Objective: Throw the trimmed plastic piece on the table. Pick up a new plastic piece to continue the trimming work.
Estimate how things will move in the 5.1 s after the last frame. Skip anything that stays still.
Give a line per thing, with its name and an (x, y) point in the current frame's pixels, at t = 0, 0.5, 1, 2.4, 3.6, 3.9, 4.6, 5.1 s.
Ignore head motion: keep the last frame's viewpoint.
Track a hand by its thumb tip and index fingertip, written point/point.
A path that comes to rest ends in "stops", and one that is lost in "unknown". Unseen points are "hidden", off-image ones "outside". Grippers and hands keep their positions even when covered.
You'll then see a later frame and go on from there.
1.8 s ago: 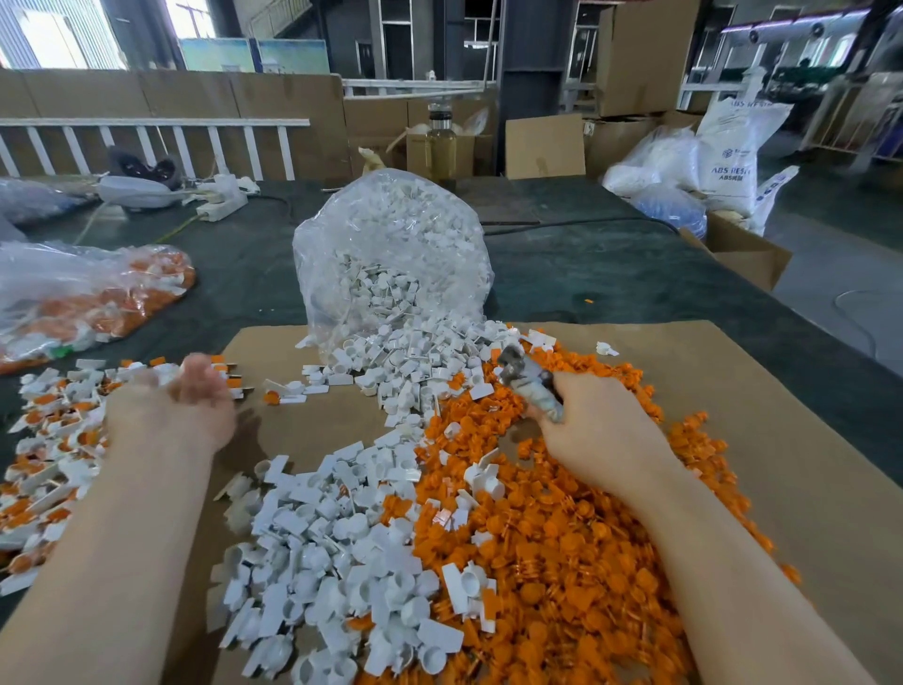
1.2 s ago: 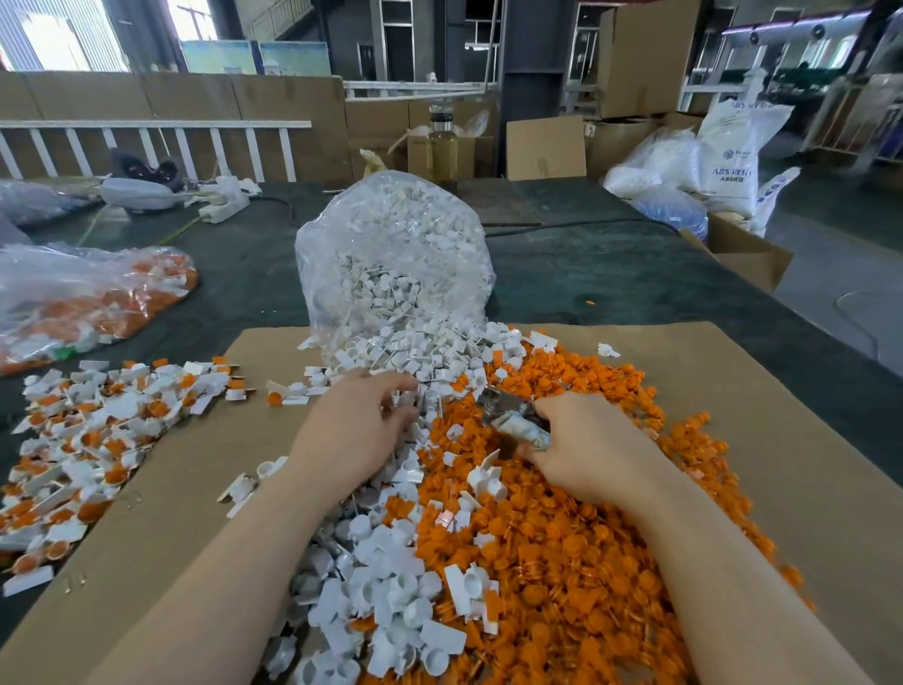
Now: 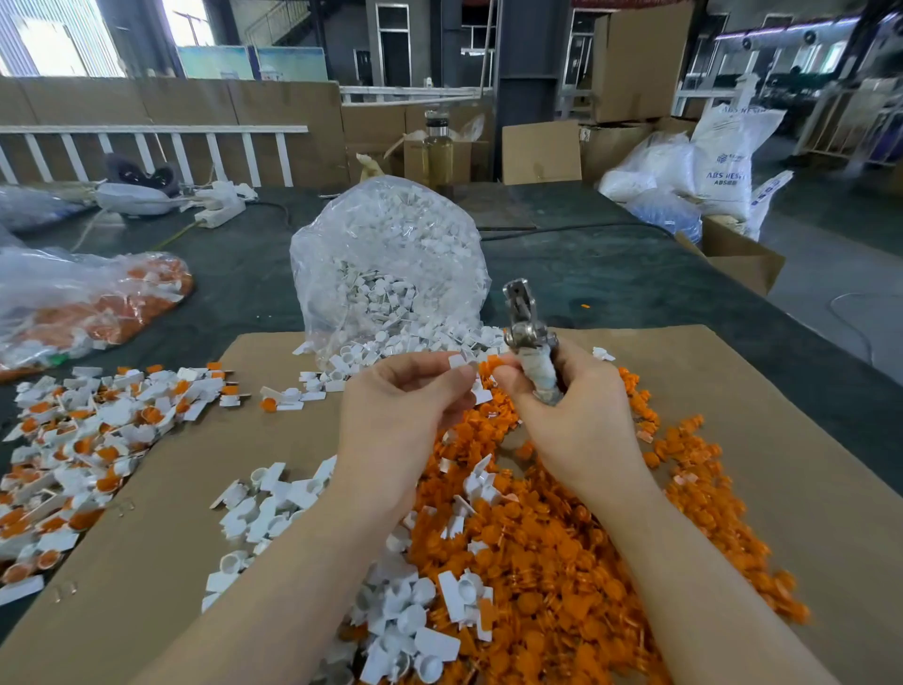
metal pliers with taped red handles: (533, 349) (528, 352) (523, 357) (514, 394) (517, 421) (507, 427) (512, 392) (537, 347)
white plastic piece: (457, 363) (467, 367) (474, 371) (466, 370) hidden hidden hidden hidden
left hand: (471, 366)/(462, 365) (478, 374)/(471, 378) (482, 374)/(477, 376) (468, 368)/(466, 372) (392, 388)/(390, 382) (390, 413)/(407, 403) (401, 387)/(401, 385) (478, 367)/(485, 401)
right hand: (497, 365)/(504, 363) (491, 365)/(505, 369) (488, 373)/(502, 373) (504, 413)/(502, 425) (519, 443)/(524, 428) (516, 450)/(516, 435) (504, 408)/(517, 413) (503, 373)/(506, 370)

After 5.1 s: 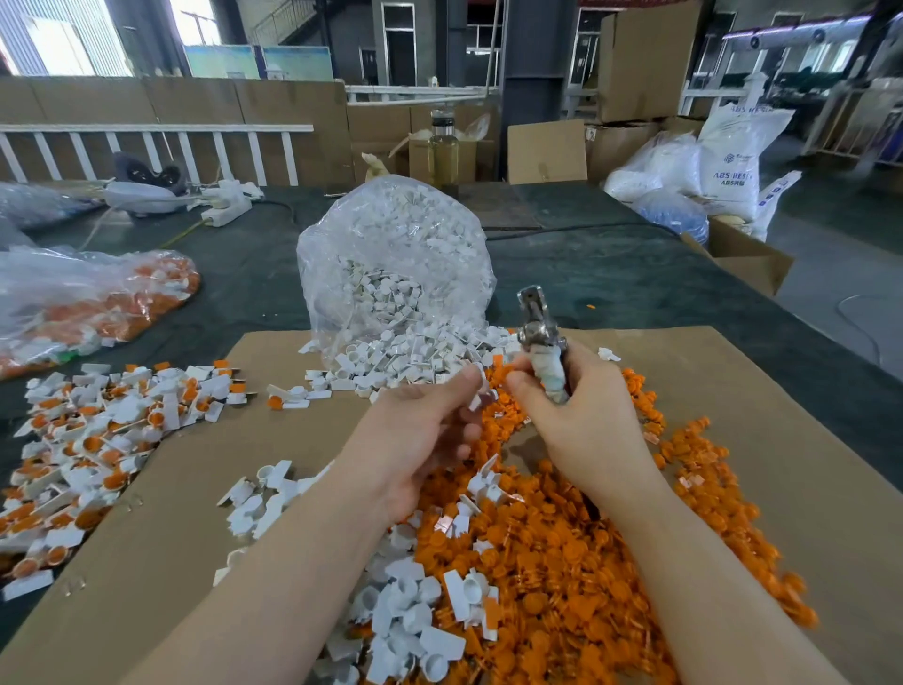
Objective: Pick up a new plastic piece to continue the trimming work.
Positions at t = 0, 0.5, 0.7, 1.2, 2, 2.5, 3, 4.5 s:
metal pliers with taped red handles: (543, 347) (550, 343) (546, 346) (543, 353) (522, 355) (519, 384) (522, 390) (491, 405)
white plastic piece: (478, 381) (473, 369) (478, 368) (483, 366) (471, 366) (464, 359) (464, 364) hidden
orange plastic cap: hidden (501, 360) (496, 363) (500, 362) (484, 363) (476, 357) (479, 363) hidden
left hand: (484, 367)/(490, 400) (483, 373)/(479, 369) (489, 371)/(485, 371) (496, 375)/(487, 371) (481, 363)/(474, 372) (473, 357)/(466, 359) (475, 366)/(469, 366) (494, 395)/(488, 392)
right hand: (509, 373)/(512, 370) (507, 359)/(513, 356) (503, 362)/(513, 357) (500, 365)/(513, 369) (493, 372)/(497, 374) (497, 417)/(496, 409) (507, 413)/(500, 428) (497, 446)/(489, 397)

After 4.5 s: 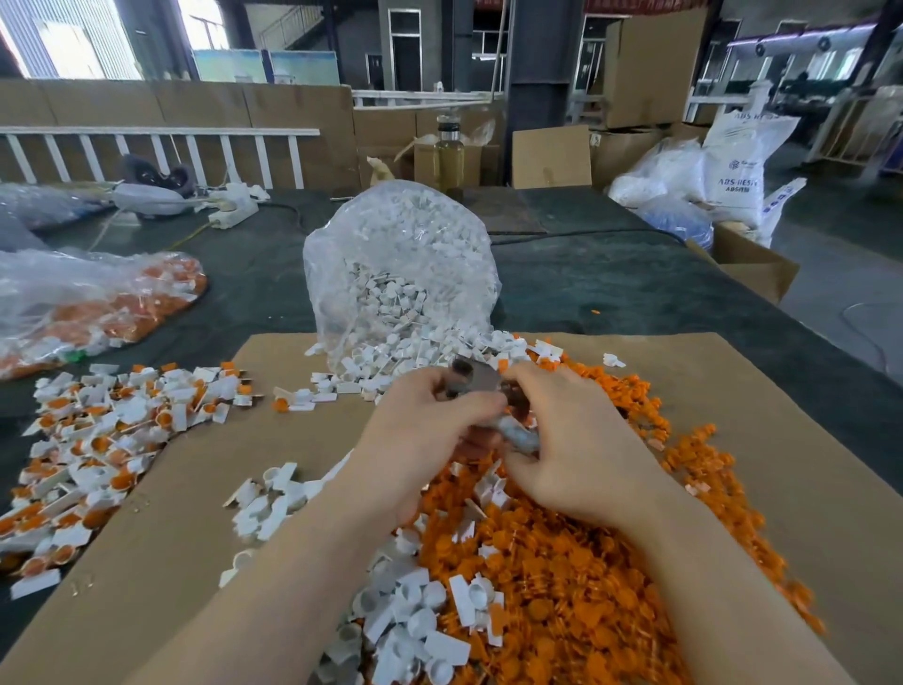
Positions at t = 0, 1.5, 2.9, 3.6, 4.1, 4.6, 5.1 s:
metal pliers with taped red handles: (497, 410) (509, 376) (493, 360) (507, 341) (510, 335) stops
white plastic piece: hidden hidden (438, 450) (465, 393) (458, 372) (479, 371) (486, 376)
left hand: (499, 400)/(493, 396) (474, 461)/(457, 398) (448, 463)/(438, 439) (472, 376)/(484, 375) (473, 372)/(469, 378) (489, 372)/(483, 369) (492, 376)/(495, 368)
right hand: (502, 450)/(495, 402) (514, 416)/(517, 398) (489, 396)/(493, 390) (490, 380)/(500, 389) (491, 373)/(501, 370) stops

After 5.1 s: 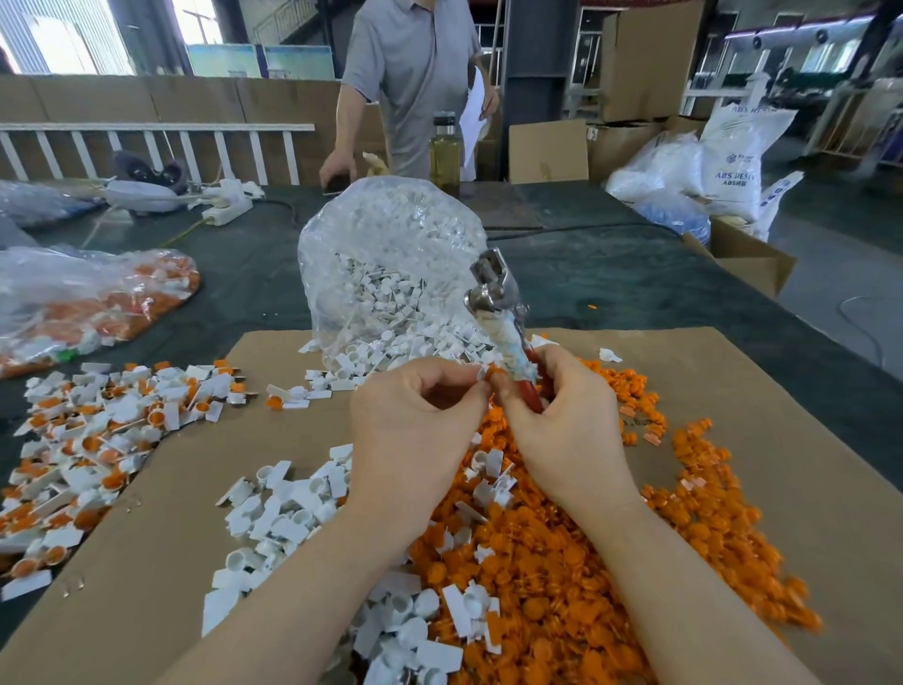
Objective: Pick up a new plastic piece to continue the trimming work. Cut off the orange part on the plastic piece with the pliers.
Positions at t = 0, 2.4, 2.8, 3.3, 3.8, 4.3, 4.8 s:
metal pliers with taped red handles: (505, 331) (519, 390) (502, 408) (501, 412) (517, 355) (532, 333) (522, 327)
white plastic piece: hidden hidden hidden (493, 470) (473, 398) (463, 375) (472, 373)
right hand: (490, 371)/(503, 367) (523, 418)/(546, 434) (510, 434)/(520, 430) (514, 441)/(523, 439) (510, 409)/(504, 399) (503, 388)/(495, 369) (500, 375)/(503, 363)

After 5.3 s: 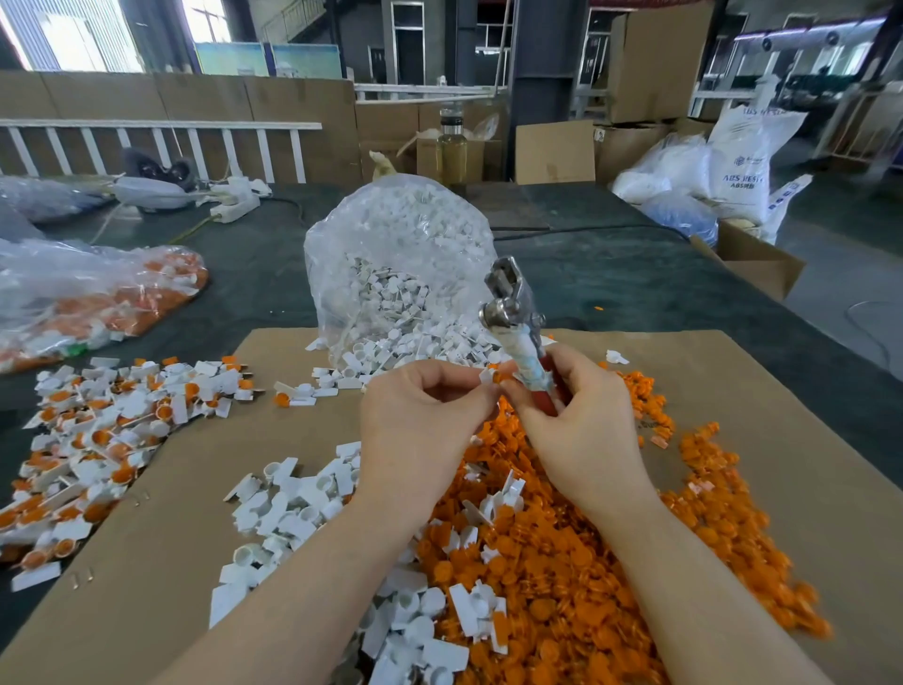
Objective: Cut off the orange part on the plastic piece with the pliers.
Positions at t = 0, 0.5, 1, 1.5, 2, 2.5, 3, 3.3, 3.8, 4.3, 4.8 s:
metal pliers with taped red handles: (516, 333) (516, 334) (513, 335) (520, 368) (505, 380) (518, 369) (526, 382) (509, 412) (520, 375) (542, 340) (542, 336)
white plastic piece: (487, 376) (490, 377) (479, 374) (450, 349) (448, 351) (345, 354) (255, 408) (202, 439) stops
orange plastic cap: (499, 376) (498, 375) (490, 375) (463, 348) (463, 348) (349, 349) (259, 399) (205, 428) stops
white plastic piece: hidden hidden hidden hidden hidden hidden hidden hidden (451, 425) (469, 393) (474, 389)
left hand: (495, 383)/(492, 383) (498, 382)/(499, 380) (488, 369)/(477, 375) (457, 351)/(451, 351) (455, 351)/(450, 352) (352, 351)/(363, 353) (167, 415)/(196, 386) (411, 369)/(410, 365) (464, 429)/(479, 402) (474, 384)/(467, 390) (470, 408)/(473, 384)
right hand: (501, 379)/(508, 369) (498, 380)/(506, 369) (497, 383)/(492, 370) (515, 435)/(502, 414) (516, 441)/(500, 445) (517, 413)/(514, 414) (529, 419)/(548, 431) (504, 448)/(539, 449) (517, 405)/(540, 420) (523, 378)/(528, 386) (518, 378)/(519, 378)

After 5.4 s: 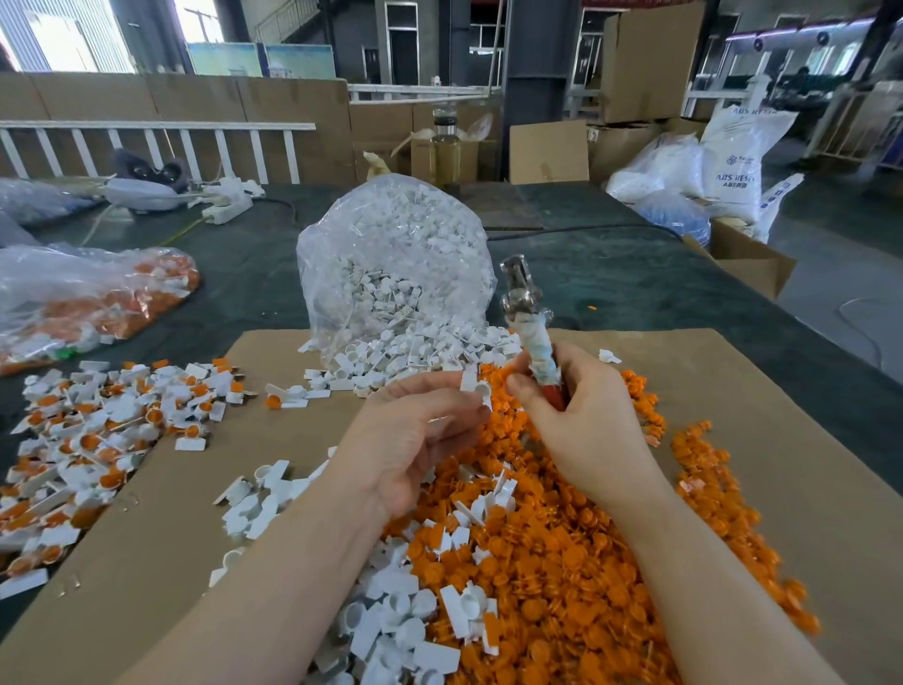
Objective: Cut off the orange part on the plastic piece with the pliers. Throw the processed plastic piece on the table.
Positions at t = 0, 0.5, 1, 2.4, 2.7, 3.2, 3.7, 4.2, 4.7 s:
metal pliers with taped red handles: (531, 329) (520, 339) (516, 342) (507, 390) (507, 391) (529, 375) (506, 418) (500, 424) (495, 433)
white plastic piece: (474, 384) (473, 374) (480, 380) (449, 359) (446, 359) (220, 381) hidden hidden hidden
orange plastic cap: (505, 374) (492, 371) (495, 375) (461, 359) (459, 359) (220, 377) hidden hidden hidden
left hand: (484, 403)/(473, 380) (488, 389)/(484, 391) (485, 386)/(483, 393) (455, 361)/(450, 365) (452, 363)/(449, 364) (194, 421)/(214, 400) (342, 338)/(340, 346) (400, 452)/(397, 443) (398, 418)/(389, 414)
right hand: (507, 374)/(510, 371) (499, 375)/(515, 375) (498, 382)/(515, 385) (503, 446)/(498, 440) (517, 442)/(503, 452) (520, 406)/(536, 420) (505, 444)/(525, 436) (498, 455)/(517, 437) (501, 464)/(522, 455)

